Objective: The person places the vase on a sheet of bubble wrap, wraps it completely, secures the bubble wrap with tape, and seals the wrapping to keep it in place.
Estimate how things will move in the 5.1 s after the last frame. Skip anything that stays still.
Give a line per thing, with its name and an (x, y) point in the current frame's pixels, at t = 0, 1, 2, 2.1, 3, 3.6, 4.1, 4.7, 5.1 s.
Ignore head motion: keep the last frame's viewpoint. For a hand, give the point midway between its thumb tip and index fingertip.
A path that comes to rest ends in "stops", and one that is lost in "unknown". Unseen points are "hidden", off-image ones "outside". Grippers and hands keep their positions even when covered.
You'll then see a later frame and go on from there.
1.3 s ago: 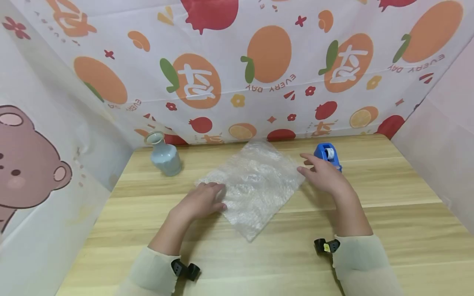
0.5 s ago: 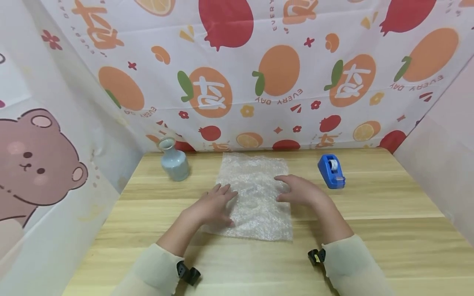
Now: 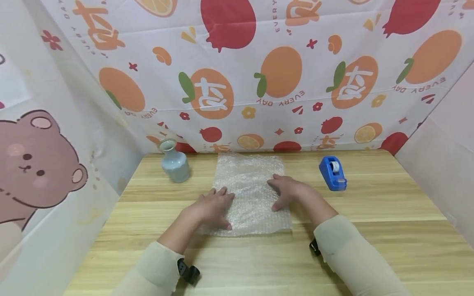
pale blue ceramic vase: (175, 163) (175, 163) (176, 163) (176, 163) (173, 170) (226, 181) (241, 185) stops
left hand: (220, 209) (217, 173) (158, 146) (161, 146) (148, 157) (206, 165) (221, 169) (222, 173) (221, 175)
right hand: (257, 195) (255, 191) (266, 190) (267, 189) (269, 188) (270, 188) (271, 188) (238, 192) (237, 193)

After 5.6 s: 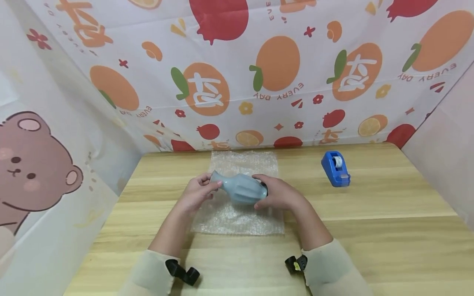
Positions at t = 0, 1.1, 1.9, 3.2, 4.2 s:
pale blue ceramic vase: (241, 188) (237, 199) stops
left hand: (208, 181) (204, 194) (206, 193) (213, 182) (235, 219)
right hand: (241, 191) (238, 197) (237, 200) (250, 220) (264, 218)

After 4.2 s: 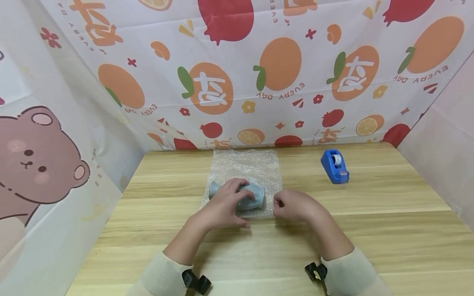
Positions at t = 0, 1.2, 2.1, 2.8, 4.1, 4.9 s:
clear bubble wrap sheet: (245, 183) (243, 180) (242, 180) (242, 188) (241, 197) (241, 198)
pale blue ceramic vase: (241, 196) (243, 194) (242, 195) (242, 202) (241, 208) (240, 208)
left hand: (239, 213) (234, 194) (230, 195) (230, 198) (226, 194) (223, 192)
right hand: (267, 212) (233, 195) (232, 195) (234, 198) (238, 190) (223, 200)

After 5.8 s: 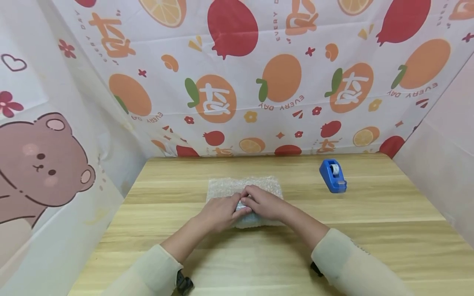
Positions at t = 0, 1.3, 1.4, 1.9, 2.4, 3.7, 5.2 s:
pale blue ceramic vase: (244, 211) (244, 204) (243, 203) (244, 200) (242, 201) (243, 203) (247, 203)
left hand: (234, 204) (231, 189) (230, 188) (230, 181) (232, 183) (220, 211) (221, 214)
right hand: (229, 201) (233, 187) (233, 185) (235, 181) (231, 199) (239, 209) (246, 210)

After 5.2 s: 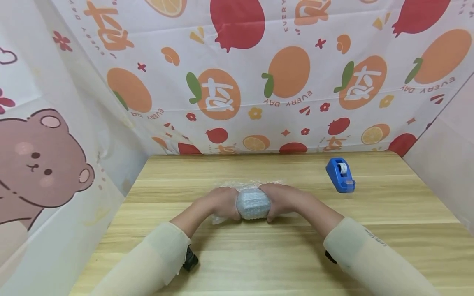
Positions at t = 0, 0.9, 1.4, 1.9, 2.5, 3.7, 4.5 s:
right hand: (251, 211) (254, 209) (248, 205) (242, 200) (242, 201) (241, 204) (245, 202)

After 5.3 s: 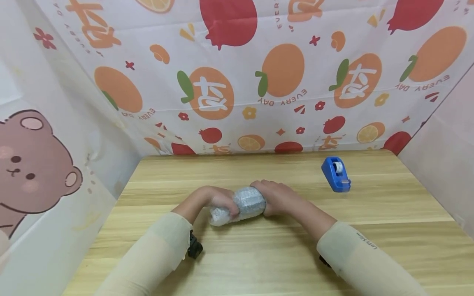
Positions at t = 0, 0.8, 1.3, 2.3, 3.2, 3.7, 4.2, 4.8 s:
left hand: (222, 216) (222, 210) (220, 200) (218, 211) (218, 214) (216, 208) (217, 212) (219, 216)

